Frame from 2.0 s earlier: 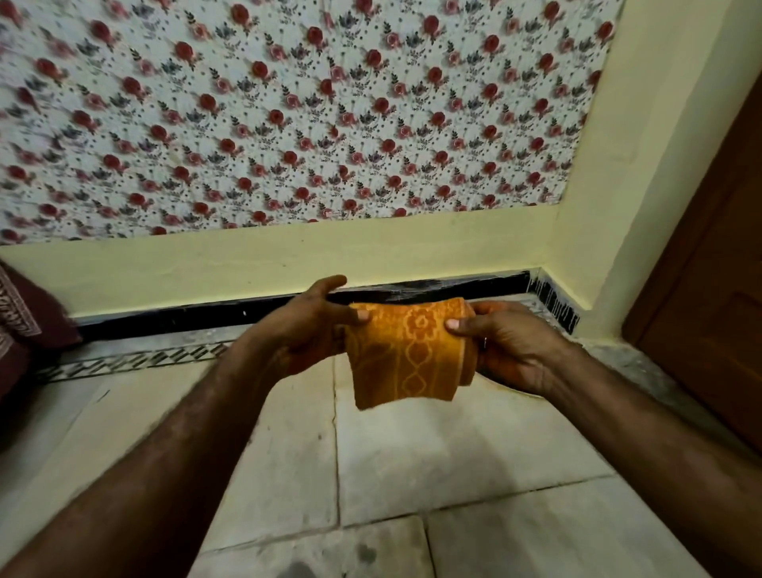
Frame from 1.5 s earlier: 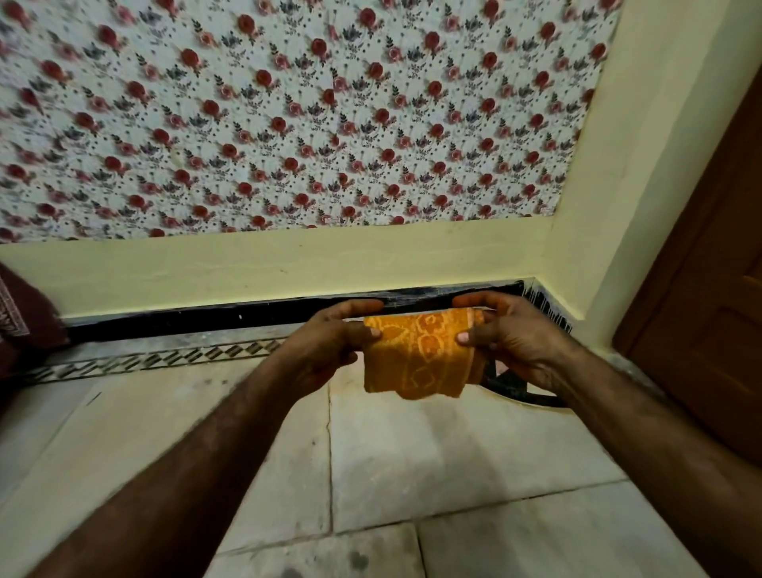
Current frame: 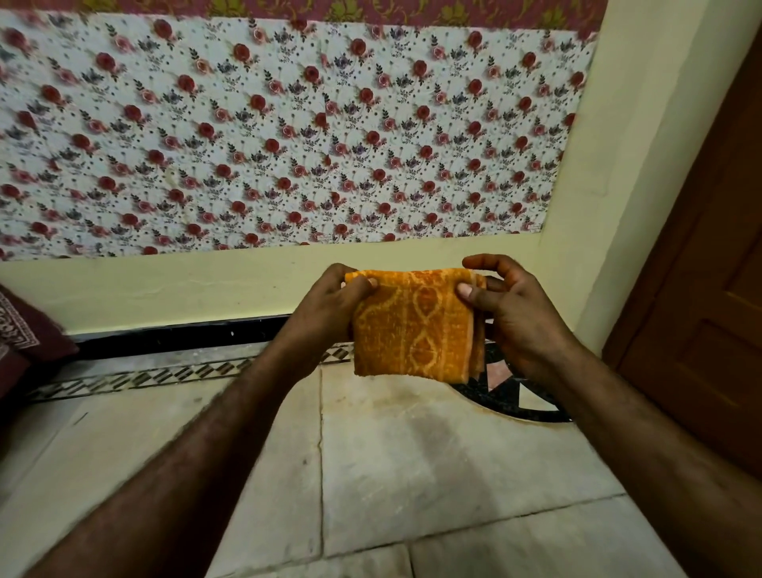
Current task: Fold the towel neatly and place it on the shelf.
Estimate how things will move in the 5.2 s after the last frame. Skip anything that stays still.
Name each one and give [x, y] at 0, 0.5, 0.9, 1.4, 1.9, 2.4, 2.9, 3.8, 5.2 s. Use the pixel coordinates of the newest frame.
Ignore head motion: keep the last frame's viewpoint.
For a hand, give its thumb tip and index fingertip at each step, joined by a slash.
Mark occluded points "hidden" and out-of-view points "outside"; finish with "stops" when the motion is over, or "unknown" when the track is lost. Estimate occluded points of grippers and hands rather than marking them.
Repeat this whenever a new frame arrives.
orange patterned towel: [416, 324] [439, 299] [426, 300] [426, 280] [414, 286] [403, 308] [395, 161] hidden hidden
left hand: [372, 272]/[369, 280] [378, 303]/[382, 259] [360, 248]/[377, 248] [363, 236]/[375, 225] [381, 301]/[366, 232] [380, 314]/[365, 254] [361, 177]/[356, 133] unknown
right hand: [460, 284]/[461, 260] [474, 262]/[475, 234] [471, 262]/[466, 238] [478, 250]/[479, 227] [460, 278]/[460, 265] [443, 300]/[438, 288] [443, 147]/[454, 132] unknown

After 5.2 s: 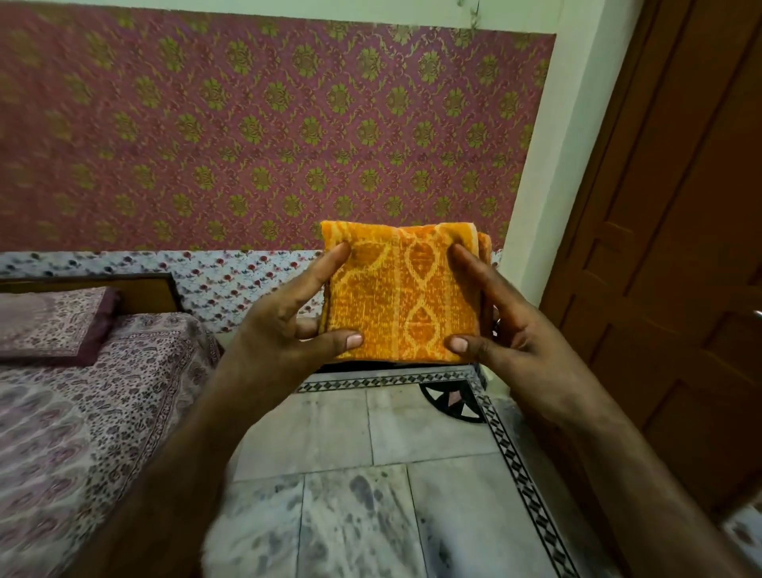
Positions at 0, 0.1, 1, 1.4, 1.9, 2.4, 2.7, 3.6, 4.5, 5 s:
orange patterned towel: [404, 292] [392, 312] [570, 530] outside hidden hidden hidden hidden hidden hidden
left hand: [362, 346]/[346, 242] [344, 370]/[327, 262] outside/[471, 445] outside unknown
right hand: [448, 340]/[456, 248] [438, 365]/[446, 268] outside/[683, 457] outside unknown

